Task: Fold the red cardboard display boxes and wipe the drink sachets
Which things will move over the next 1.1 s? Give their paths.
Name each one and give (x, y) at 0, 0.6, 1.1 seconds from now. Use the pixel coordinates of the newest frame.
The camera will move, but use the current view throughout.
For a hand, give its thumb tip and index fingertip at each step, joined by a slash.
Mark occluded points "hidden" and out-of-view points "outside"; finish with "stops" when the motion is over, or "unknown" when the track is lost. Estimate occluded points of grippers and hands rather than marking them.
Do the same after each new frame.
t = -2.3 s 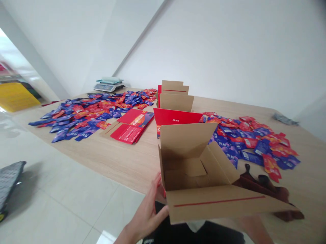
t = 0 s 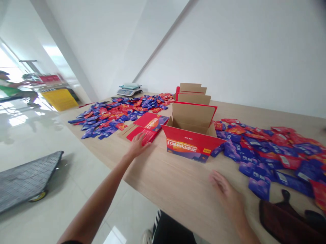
left hand: (151, 142)/(146, 134) (145, 142)/(145, 139) (136, 140)/(136, 134)

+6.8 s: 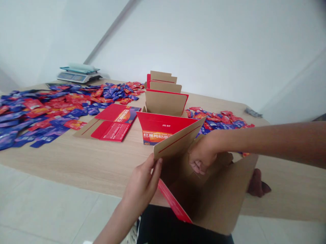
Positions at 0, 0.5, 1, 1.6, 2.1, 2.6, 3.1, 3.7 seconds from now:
red cardboard display box: (199, 178) (198, 174) (198, 171) (187, 179) (191, 183) (176, 159) (133, 165) (120, 152)
left hand: (162, 162)/(164, 163) (164, 162)/(170, 156) (162, 152)/(167, 161) (138, 149)/(152, 149) (164, 243)/(136, 183) (143, 204)/(137, 170) (98, 202)/(107, 197) (89, 175)/(93, 165)

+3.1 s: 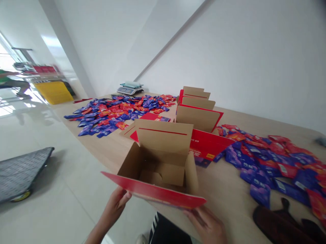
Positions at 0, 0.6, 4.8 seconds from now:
red cardboard display box: (159, 169) (150, 155) (141, 149)
left hand: (131, 192)/(136, 191) (128, 167)/(131, 160) unknown
right hand: (188, 215)/(188, 203) (172, 189)/(174, 178) (155, 182)/(166, 168)

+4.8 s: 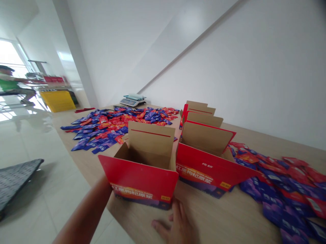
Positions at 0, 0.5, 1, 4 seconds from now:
red cardboard display box: hidden hidden (122, 121) (237, 243)
right hand: (157, 219)/(171, 197) (162, 213)/(170, 196) (163, 210)/(171, 193) outside

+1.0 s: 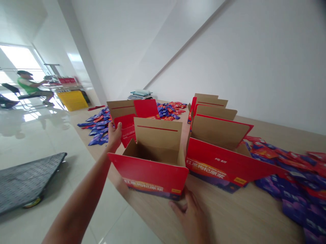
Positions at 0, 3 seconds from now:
red cardboard display box: (131, 117) (255, 239)
left hand: (121, 122)/(119, 121) (169, 192)/(167, 184)
right hand: (175, 201)/(182, 185) outside

